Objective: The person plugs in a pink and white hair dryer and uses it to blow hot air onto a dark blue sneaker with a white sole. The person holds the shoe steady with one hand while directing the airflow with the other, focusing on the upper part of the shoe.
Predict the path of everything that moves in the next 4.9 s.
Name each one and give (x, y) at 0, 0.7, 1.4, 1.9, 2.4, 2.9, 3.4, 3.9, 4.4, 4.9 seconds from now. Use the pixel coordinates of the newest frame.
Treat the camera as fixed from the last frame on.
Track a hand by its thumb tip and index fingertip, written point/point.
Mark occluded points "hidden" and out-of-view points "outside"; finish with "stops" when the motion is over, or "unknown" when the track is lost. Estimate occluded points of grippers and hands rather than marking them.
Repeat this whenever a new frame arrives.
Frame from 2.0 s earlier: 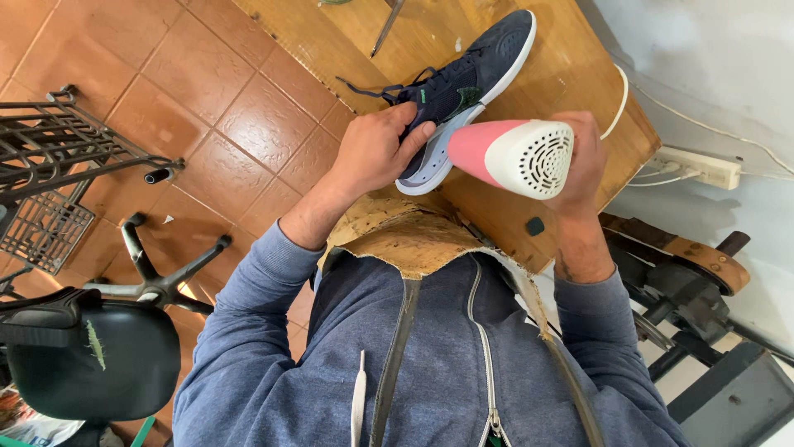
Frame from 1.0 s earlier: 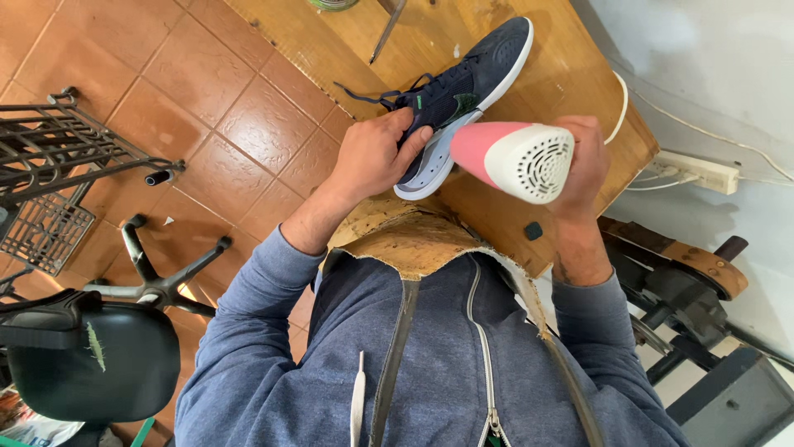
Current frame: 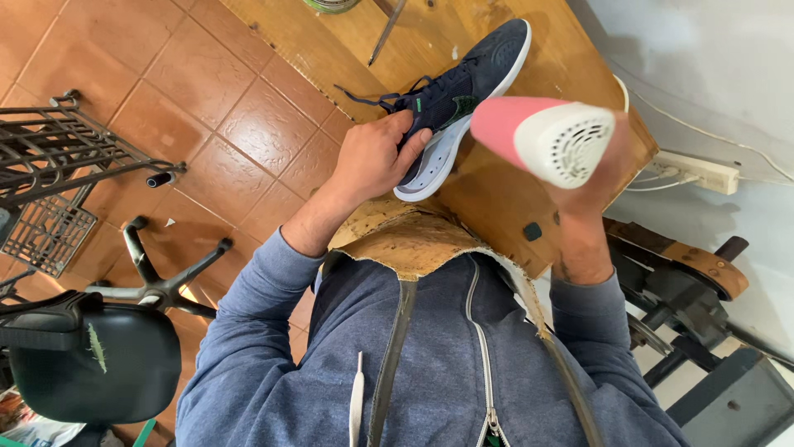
pink and white hair dryer: (546, 139) (552, 135) (538, 140) (527, 147) (520, 152) (517, 154) (510, 163) (507, 158) stops
right hand: (542, 125)/(589, 110) (551, 144)/(627, 118) (557, 126)/(579, 128) (546, 130)/(569, 130) (538, 133)/(562, 133) (539, 129)/(560, 128) (534, 133)/(550, 135) (522, 141)/(551, 134) (517, 144)/(549, 139) (517, 150)/(545, 139)

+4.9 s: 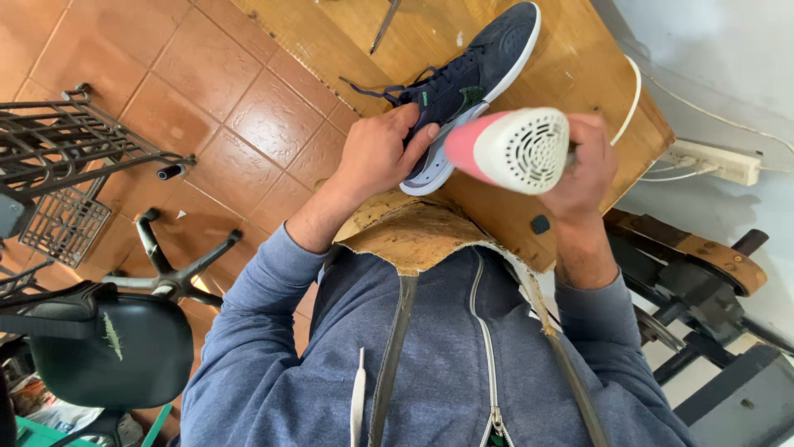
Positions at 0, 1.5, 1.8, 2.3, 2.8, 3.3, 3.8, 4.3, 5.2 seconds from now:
pink and white hair dryer: (512, 149) (583, 116) (590, 114) (573, 100) (553, 112) (539, 129) (528, 138) (518, 148) (517, 161)
left hand: (437, 130)/(412, 133) (433, 130)/(404, 137) (426, 123)/(403, 130) (419, 123)/(391, 137) (427, 130)/(404, 135) (430, 132)/(410, 133) (432, 133)/(410, 135) (433, 132)/(410, 135) (438, 129)/(410, 136)
right hand: (523, 141)/(553, 129) (598, 120)/(627, 119) (592, 119)/(661, 108) (595, 107)/(619, 105) (580, 111)/(601, 111) (561, 115)/(586, 115) (561, 124)/(578, 124) (547, 128)/(568, 129) (542, 138)/(558, 137)

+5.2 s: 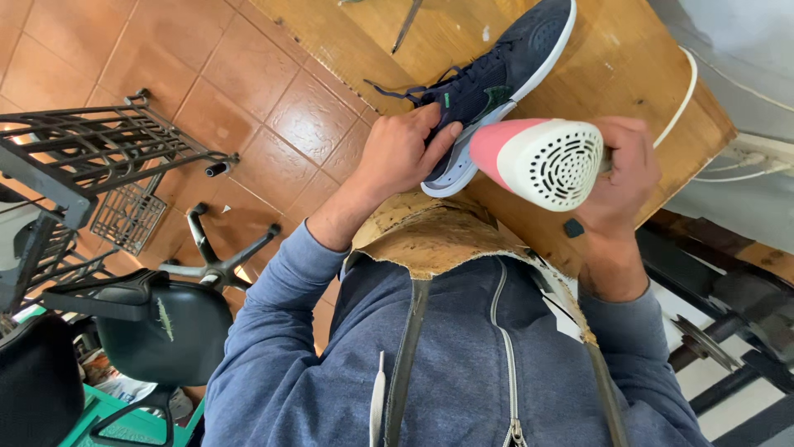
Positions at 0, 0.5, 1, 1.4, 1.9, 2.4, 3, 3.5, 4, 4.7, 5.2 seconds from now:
pink and white hair dryer: (541, 160) (518, 172) (513, 170) (527, 150) (529, 150) (529, 155) (532, 155) (524, 162) (523, 185) stops
right hand: (569, 135)/(587, 134) (537, 146)/(563, 139) (534, 144)/(560, 138) (545, 132)/(575, 130) (550, 132)/(584, 128) (552, 132)/(581, 129) (548, 137)/(583, 125) (541, 137)/(572, 132) (546, 153)/(562, 142) (551, 157)/(558, 151) (545, 160)/(558, 150)

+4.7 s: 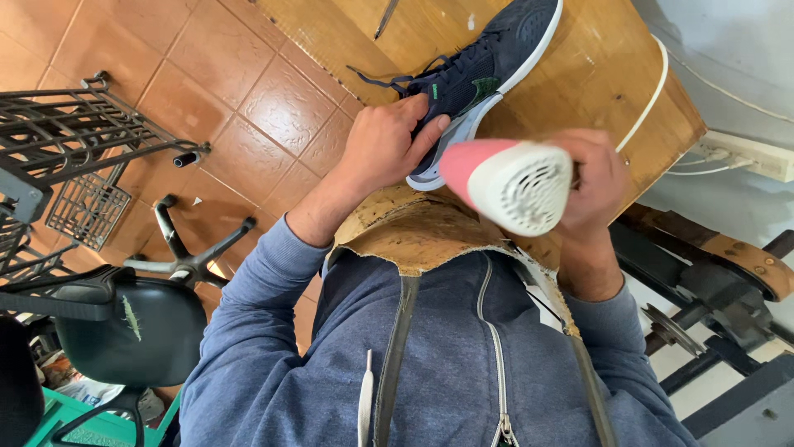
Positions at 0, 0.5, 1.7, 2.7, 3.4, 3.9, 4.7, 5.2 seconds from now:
pink and white hair dryer: (510, 183) (506, 181) (501, 180) (537, 164) (610, 104) (538, 147) (498, 189) (494, 193)
right hand: (538, 150)/(545, 144) (532, 153)/(544, 143) (523, 149)/(540, 144) (575, 130)/(584, 135) (624, 112)/(667, 98) (566, 128)/(585, 126) (527, 155)/(541, 152) (520, 159)/(530, 155)

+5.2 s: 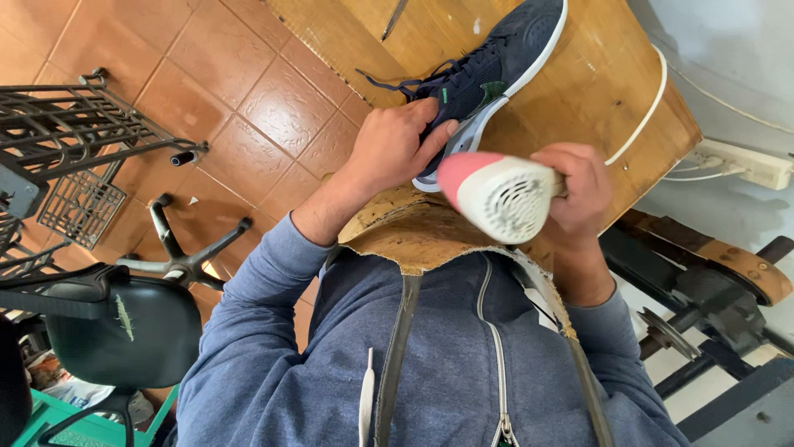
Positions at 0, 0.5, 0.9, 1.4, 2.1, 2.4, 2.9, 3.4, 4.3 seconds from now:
pink and white hair dryer: (499, 192) (501, 190) (509, 185) (504, 194) (505, 193) (522, 180) (527, 170) (560, 147) (590, 124)
right hand: (525, 159)/(535, 155) (530, 155)/(539, 152) (539, 149)/(545, 147) (534, 151)/(538, 151) (536, 157)/(546, 153) (554, 153)/(569, 142) (556, 156)/(576, 139) (587, 135)/(613, 138) (601, 124)/(640, 126)

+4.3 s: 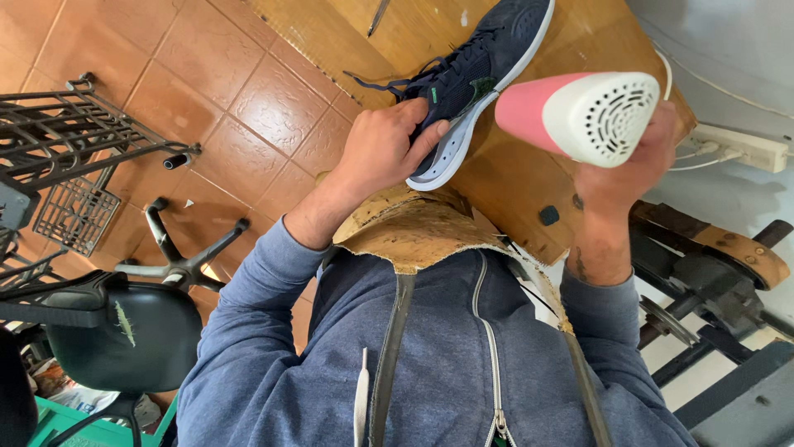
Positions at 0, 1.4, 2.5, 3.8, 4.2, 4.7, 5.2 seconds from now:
pink and white hair dryer: (582, 115) (501, 189) (527, 158) (529, 164) (589, 119) (549, 139) (496, 194)
right hand: (593, 115)/(632, 116) (523, 155)/(541, 148) (560, 144)/(578, 135) (559, 135)/(570, 132) (615, 113)/(634, 110) (574, 111)/(601, 118) (515, 154)/(536, 153)

